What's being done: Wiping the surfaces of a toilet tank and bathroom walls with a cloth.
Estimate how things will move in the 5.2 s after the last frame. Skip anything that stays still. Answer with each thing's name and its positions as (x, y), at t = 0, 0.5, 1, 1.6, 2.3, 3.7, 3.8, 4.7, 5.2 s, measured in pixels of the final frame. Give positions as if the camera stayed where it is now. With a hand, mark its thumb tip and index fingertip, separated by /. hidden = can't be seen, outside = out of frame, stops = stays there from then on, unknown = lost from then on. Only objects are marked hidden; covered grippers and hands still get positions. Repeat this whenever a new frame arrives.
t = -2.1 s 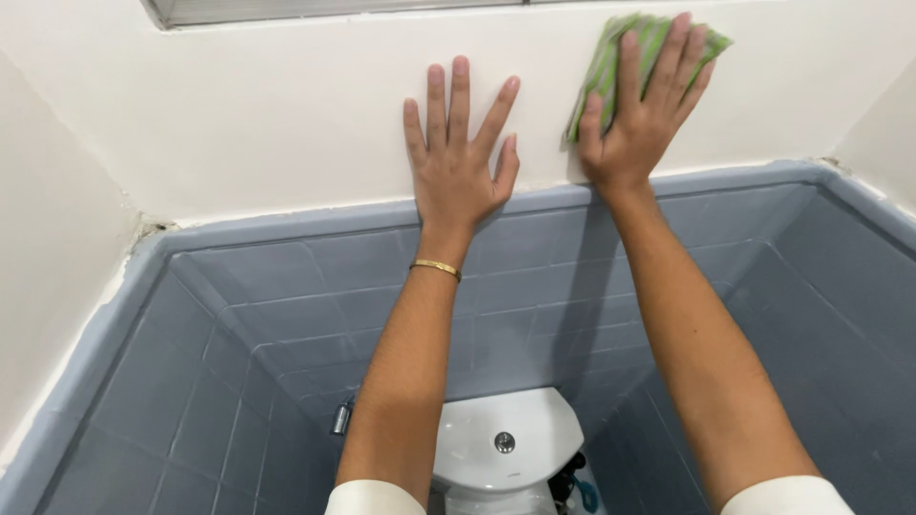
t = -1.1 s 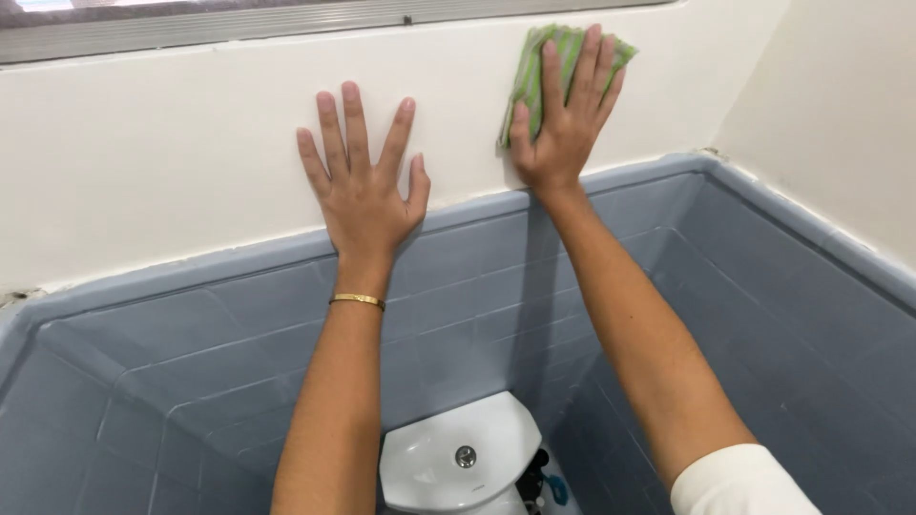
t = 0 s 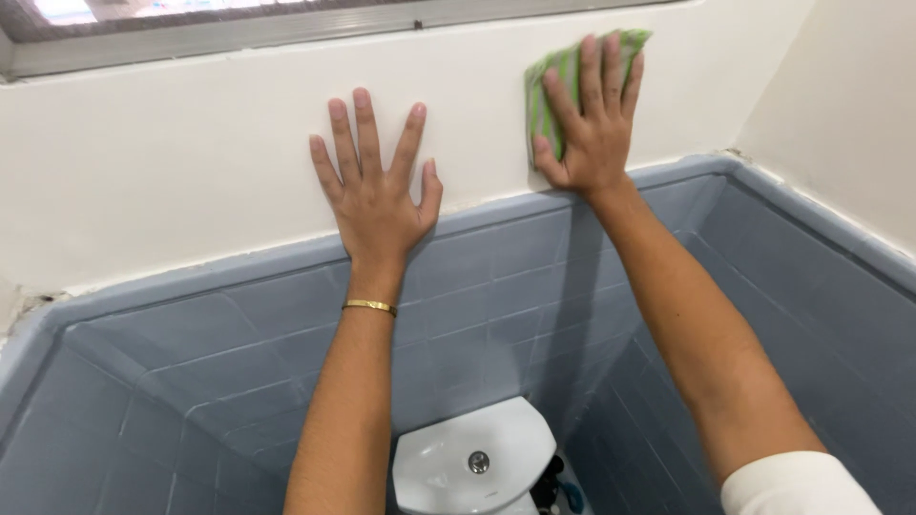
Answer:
green striped cloth: (580, 92) (599, 88) (632, 79) (635, 87) (690, 73) (512, 98) (480, 113) (467, 123) (452, 127)
left hand: (425, 158)/(418, 104) (425, 156)/(418, 104) (424, 159)/(417, 105) (424, 161)/(417, 105) (423, 159)/(416, 105) (463, 176)/(470, 136) (450, 165)/(467, 130) (469, 186)/(491, 156) (488, 165)/(518, 120)
right hand: (534, 130)/(543, 69) (551, 118)/(567, 61) (587, 94)/(624, 40) (584, 117)/(605, 57) (644, 89)/(692, 35) (473, 125)/(493, 76) (461, 144)/(462, 87) (515, 120)/(553, 68) (528, 118)/(554, 65)

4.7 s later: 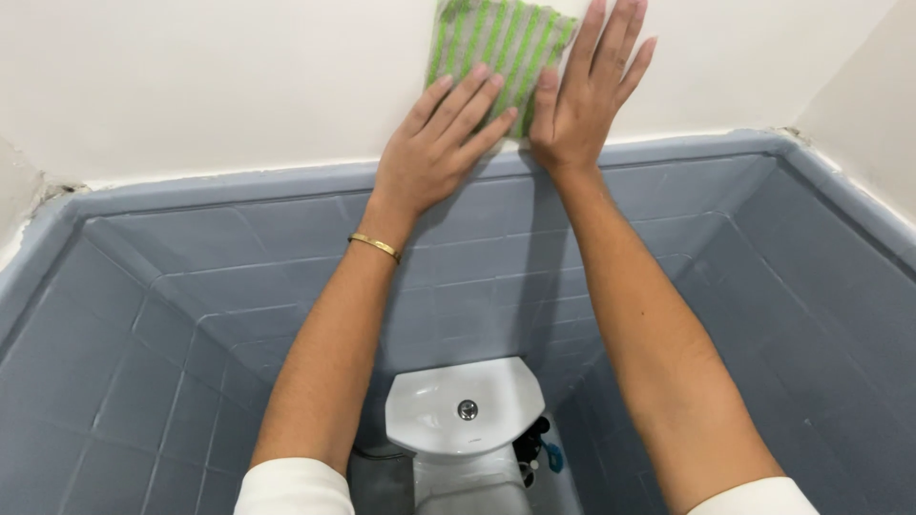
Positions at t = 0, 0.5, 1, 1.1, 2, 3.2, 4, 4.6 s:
green striped cloth: (497, 61) (479, 64) (366, 74) (357, 65) (347, 75) (205, 81) (134, 89) (116, 84)
left hand: (489, 131)/(516, 101) (513, 112)/(552, 63) (418, 100)/(410, 36) (416, 93)/(410, 32) (409, 79)/(383, 37) (269, 80)/(235, 25) (211, 97)/(177, 39) (198, 93)/(146, 34)
right hand: (550, 66)/(600, 8) (565, 65)/(602, 5) (548, 59)/(603, 4) (551, 58)/(607, 4) (434, 66)/(467, 2) (440, 62)/(471, 1) (443, 61)/(473, 6) (259, 111)/(264, 24)

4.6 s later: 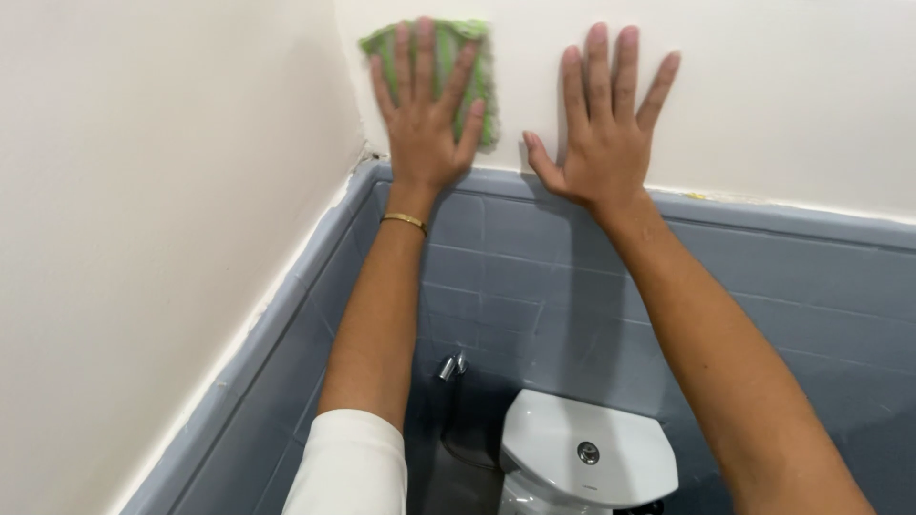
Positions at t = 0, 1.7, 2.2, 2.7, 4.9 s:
green striped cloth: (431, 83) hidden (410, 48) (456, 16) hidden

